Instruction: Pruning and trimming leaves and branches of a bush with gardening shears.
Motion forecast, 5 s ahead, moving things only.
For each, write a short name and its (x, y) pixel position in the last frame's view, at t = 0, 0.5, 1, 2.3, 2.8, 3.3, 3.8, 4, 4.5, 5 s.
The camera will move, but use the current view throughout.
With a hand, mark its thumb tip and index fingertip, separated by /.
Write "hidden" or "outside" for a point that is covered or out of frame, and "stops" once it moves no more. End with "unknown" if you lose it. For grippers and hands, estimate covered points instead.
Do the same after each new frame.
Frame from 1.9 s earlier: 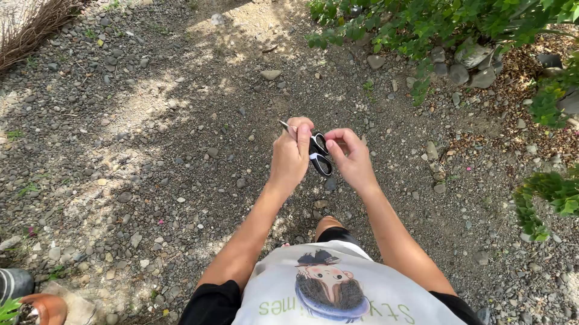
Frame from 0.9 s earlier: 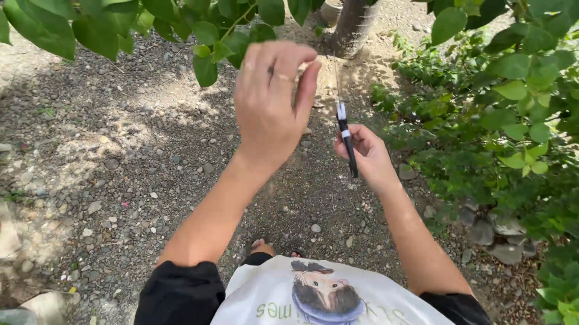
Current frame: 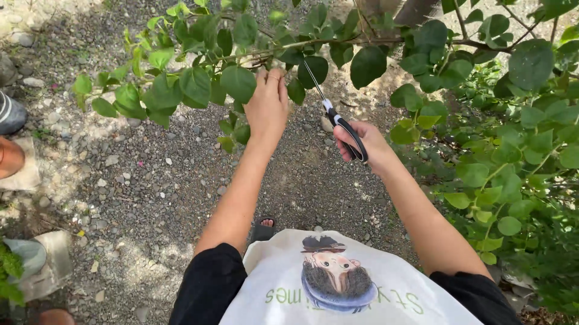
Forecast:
black and white scissors: (329, 108) (325, 110) (316, 112) (319, 104) (317, 92) (351, 95) (350, 95) (338, 114) (329, 131) (326, 126)
leafy sprig with thin pale twigs: (185, 81) (177, 98) (174, 106) (192, 117) (184, 92) (206, 63) (204, 92) (202, 104) (204, 116) (208, 130)
left hand: (282, 80)/(280, 76) (275, 90)/(272, 86) (271, 96)/(269, 90) (269, 106)/(271, 88) (298, 111)/(294, 99) (306, 29)/(302, 18) (278, 74)/(285, 49) (270, 87)/(275, 70) (266, 98)/(270, 87) (261, 124)/(269, 112)
right hand: (337, 129)/(338, 139) (334, 131)/(337, 140) (325, 129)/(328, 139) (321, 125)/(321, 138) (322, 107)/(316, 125) (365, 112)/(340, 129) (366, 112)/(339, 131) (354, 128)/(331, 147) (344, 145)/(323, 163) (338, 145)/(318, 155)

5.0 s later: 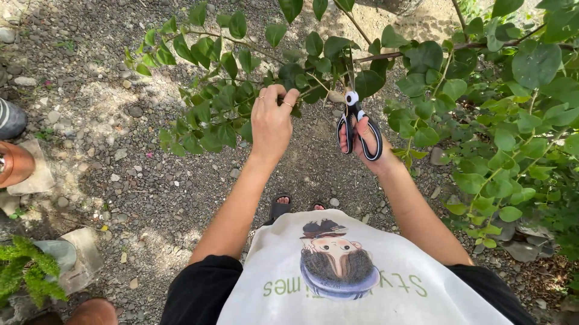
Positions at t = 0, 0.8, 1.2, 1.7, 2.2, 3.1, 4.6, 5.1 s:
black and white scissors: (352, 100) (347, 116) (345, 122) (333, 118) (359, 86) (500, 172) (464, 249) (447, 148)
leafy sprig with thin pale twigs: (231, 117) (224, 137) (232, 143) (229, 151) (241, 154) (420, 138) (344, 191) (344, 191)
left hand: (285, 105)/(294, 92) (273, 124)/(281, 112) (276, 133)/(284, 121) (277, 149)/(286, 136) (270, 150)/(276, 139) (412, 126)/(411, 123) (435, 208)/(429, 207) (437, 74)/(429, 66)
right hand: (367, 119)/(343, 131) (352, 133)/(358, 146) (349, 140)/(360, 156) (348, 135)/(334, 147) (372, 102)/(361, 122) (491, 191)/(454, 191) (459, 269)/(432, 266) (446, 179)/(414, 178)

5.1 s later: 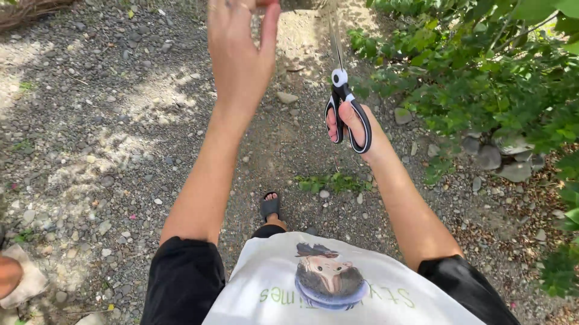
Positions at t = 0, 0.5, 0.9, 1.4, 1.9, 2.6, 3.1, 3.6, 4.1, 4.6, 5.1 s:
black and white scissors: (339, 80) (255, 8) (239, 2) (234, 15) (219, 25) (220, 57) (219, 77) (220, 74) (212, 81) (226, 87) (231, 84)
forked leafy sprig: hidden outside (78, 14) (101, 59) (116, 78) (138, 111) (119, 129) (148, 130) (155, 141) (146, 137) (150, 128)
left hand: (273, 12)/(264, 8) outside outside (173, 33)/(143, 9) (173, 57)/(164, 34) (179, 85)/(177, 71) (181, 91)/(158, 82) (173, 98)/(165, 89) (172, 110)/(171, 102) (162, 110)/(160, 97) (176, 103)/(161, 86)
right hand: (346, 106)/(332, 122) (253, 38)/(264, 56) (240, 34)/(272, 44) (240, 54)/(277, 47) (228, 60)/(272, 39) (230, 83)/(262, 73) (228, 99)/(258, 86) (231, 95)/(259, 89) (222, 104)/(250, 90) (238, 103)/(259, 107) (249, 88)/(257, 116)

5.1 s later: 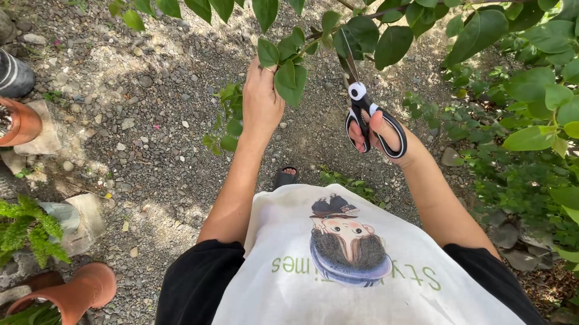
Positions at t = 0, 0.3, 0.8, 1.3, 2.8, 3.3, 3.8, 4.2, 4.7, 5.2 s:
black and white scissors: (357, 93) (355, 89) (359, 104) (347, 103) (335, 120) (332, 148) (293, 150) (252, 167) (272, 177) (279, 166)
forked leafy sprig: (249, 95) (239, 94) (246, 33) (274, 82) (271, 107) (279, 114) (273, 114) (245, 120) (247, 136) (253, 132)
left hand: (283, 77)/(280, 54) (281, 81)/(274, 65) (294, 55)/(281, 9) (293, 82)/(286, 73) (284, 107)/(285, 99) (296, 112)/(289, 117) (274, 119)/(271, 119) (251, 133)/(246, 134) (244, 151)/(255, 149) (250, 147)/(261, 144)
right hand: (380, 114)/(360, 134) (376, 113)/(358, 132) (381, 129)/(362, 146) (372, 121)/(347, 146) (350, 149)/(332, 158) (342, 175)/(321, 180) (287, 168)/(271, 172) (239, 179)/(226, 181) (254, 183)/(245, 197) (269, 177)/(256, 192)

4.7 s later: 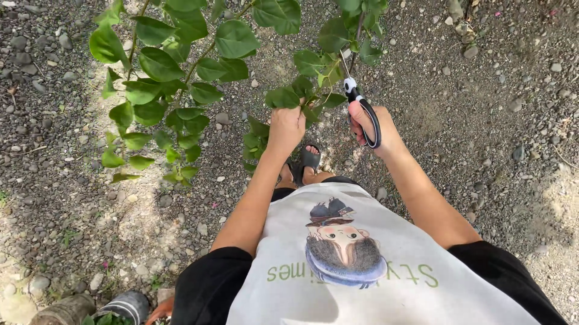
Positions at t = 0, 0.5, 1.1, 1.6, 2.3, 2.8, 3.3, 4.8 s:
black and white scissors: (350, 87) (347, 71) (340, 44) (322, 32) (459, 4) outside outside outside
forked leafy sprig: (289, 101) (283, 95) (271, 77) (263, 74) (337, 39) (340, 30) (318, 37) (318, 37)
left hand: (301, 112)/(304, 100) (299, 105)/(302, 91) (279, 83)/(282, 74) (268, 62)/(271, 66) (372, 21)/(368, 22) outside outside outside
right hand: (351, 106)/(355, 126) (357, 84)/(359, 109) (342, 69)/(352, 90) (334, 71)/(330, 79) (454, 21)/(436, 42) outside/(440, 11) outside outside

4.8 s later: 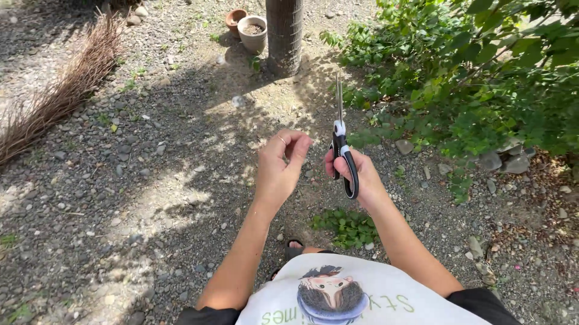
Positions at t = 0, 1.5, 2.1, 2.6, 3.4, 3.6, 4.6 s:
black and white scissors: (339, 131) (420, 35) (510, 59) (475, 53) (330, 103) (309, 98) (212, 119)
long green leafy branch: hidden hidden hidden hidden (158, 35) (158, 35) (162, 79)
left hand: (307, 139)/(306, 140) (231, 68)/(232, 67) (394, 19)/outside (399, 50)/(410, 17) (208, 50)/(200, 28) (205, 51)/(198, 28) (204, 86)/(204, 85)
right hand: (337, 161)/(327, 159) (366, 50)/(383, 63) (432, 79)/(449, 83) (405, 83)/(422, 82) (297, 122)/(315, 129) (281, 117)/(298, 123) (200, 130)/(197, 145)

